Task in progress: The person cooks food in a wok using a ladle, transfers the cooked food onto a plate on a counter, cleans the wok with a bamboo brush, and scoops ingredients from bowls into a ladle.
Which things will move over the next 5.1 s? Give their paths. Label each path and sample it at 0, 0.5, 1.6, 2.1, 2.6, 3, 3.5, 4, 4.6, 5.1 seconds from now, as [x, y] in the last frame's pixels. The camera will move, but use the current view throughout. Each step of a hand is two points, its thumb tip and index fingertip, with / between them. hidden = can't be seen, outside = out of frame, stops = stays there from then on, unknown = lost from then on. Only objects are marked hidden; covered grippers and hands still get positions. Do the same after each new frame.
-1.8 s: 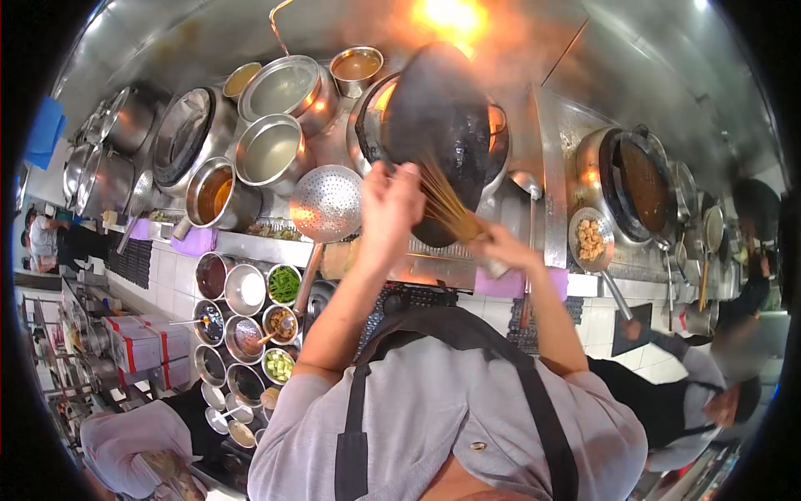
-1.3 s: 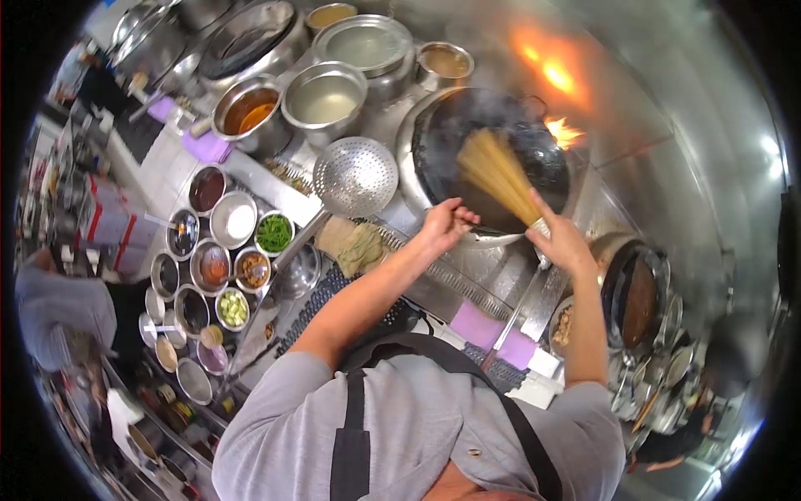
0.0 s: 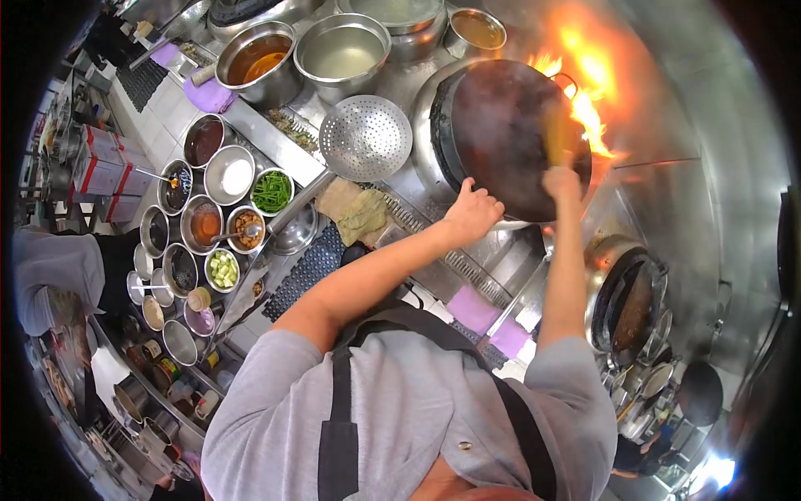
bamboo wok brush: [557, 144] [532, 165] [499, 274] stops
long steel ladle: [521, 293] [521, 293] [538, 288] [320, 71] [258, 84] [336, 88] [556, 186] [523, 237] [319, 250] [303, 259]
small metal spoon: [235, 234] [235, 234] [235, 234] [235, 234] [235, 234] [235, 234] [235, 234] [235, 234] [234, 236] [243, 250]
left hand: [496, 218]/[491, 214] [494, 215]/[487, 211] [349, 293]/[347, 285] [303, 294]/[303, 294] [300, 286]/[299, 289] [377, 287]/[378, 284] [415, 322]/[435, 302] [312, 273]/[310, 274] [237, 252]/[237, 252] [239, 262]/[240, 263]
right hand: [549, 177]/[556, 173] [532, 194]/[538, 173] [498, 334]/[508, 329] [341, 129]/[340, 128] [277, 119]/[285, 123] [401, 166]/[370, 155] [538, 258]/[544, 239] [530, 328]/[522, 306] [378, 357]/[366, 328] [351, 353]/[342, 326]

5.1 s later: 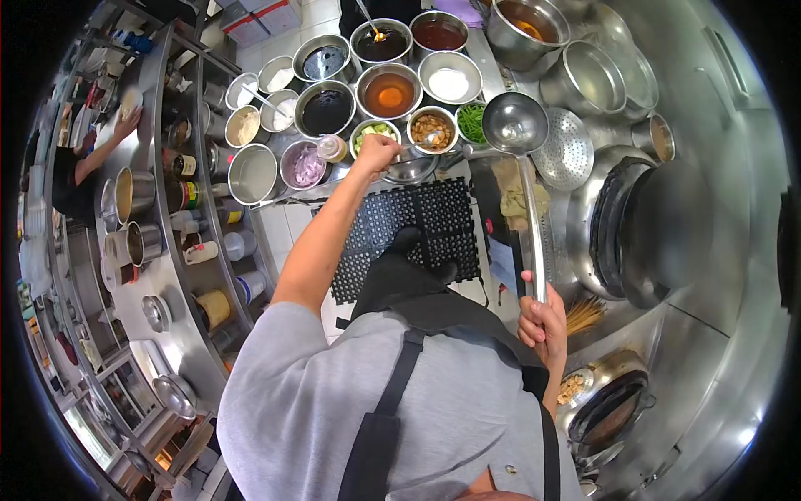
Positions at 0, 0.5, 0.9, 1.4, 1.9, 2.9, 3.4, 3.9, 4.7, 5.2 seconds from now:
long steel ladle: [529, 200] [482, 185] [485, 185] [469, 185] [471, 188] [468, 184] [451, 188] [473, 184] [453, 187] [631, 267]
small metal spoon: [408, 144] [404, 111] [353, 162] [361, 156] [370, 149] [372, 150] [354, 155] [370, 155] [382, 145] hidden
left hand: [399, 150]/[398, 152] [391, 133]/[384, 135] [344, 185]/[340, 193] [355, 161]/[352, 165] [362, 152]/[361, 156] [363, 162]/[361, 166] [341, 167]/[340, 172] [356, 169]/[355, 174] [371, 153]/[367, 158] [424, 135]/[414, 130]
right hand: [533, 303]/[527, 276] [509, 284]/[498, 259] [513, 286]/[500, 261] [509, 288]/[495, 263] [509, 286]/[495, 261] [501, 278]/[489, 255] [498, 277]/[480, 255] [510, 276]/[495, 256] [497, 280]/[480, 258] [580, 356]/[593, 331]

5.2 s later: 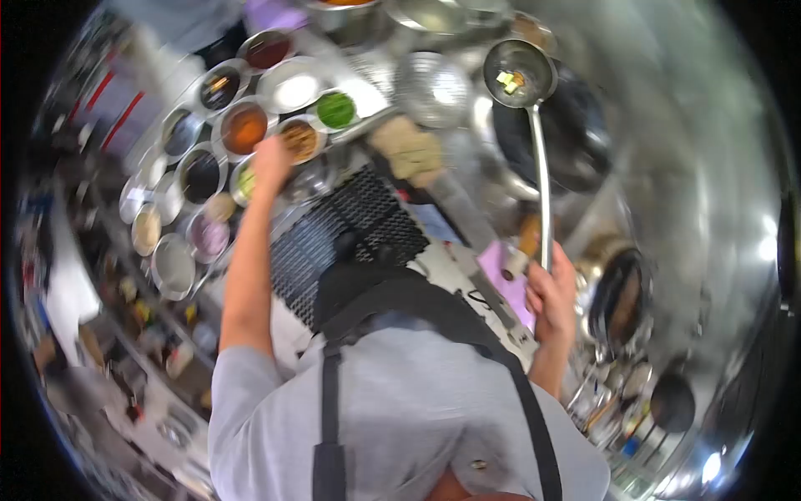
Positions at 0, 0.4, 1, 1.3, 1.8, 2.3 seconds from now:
long steel ladle: [541, 157] [567, 181] hidden hidden hidden [578, 226]
small steel bowl of chopped vegetables: [173, 433] [173, 433] [173, 433] [171, 433] [175, 352] [611, 170]
left hand: [291, 149]/[281, 149] [294, 265]/[288, 252] [189, 432]/[191, 430] [182, 443]/[186, 446] [176, 373]/[173, 364] [346, 285]/[343, 271]
right hand: [534, 269]/[536, 238] [557, 231]/[566, 218] [317, 332]/[313, 321] [258, 314]/[256, 297] [232, 353]/[209, 315] [603, 199]/[603, 181]

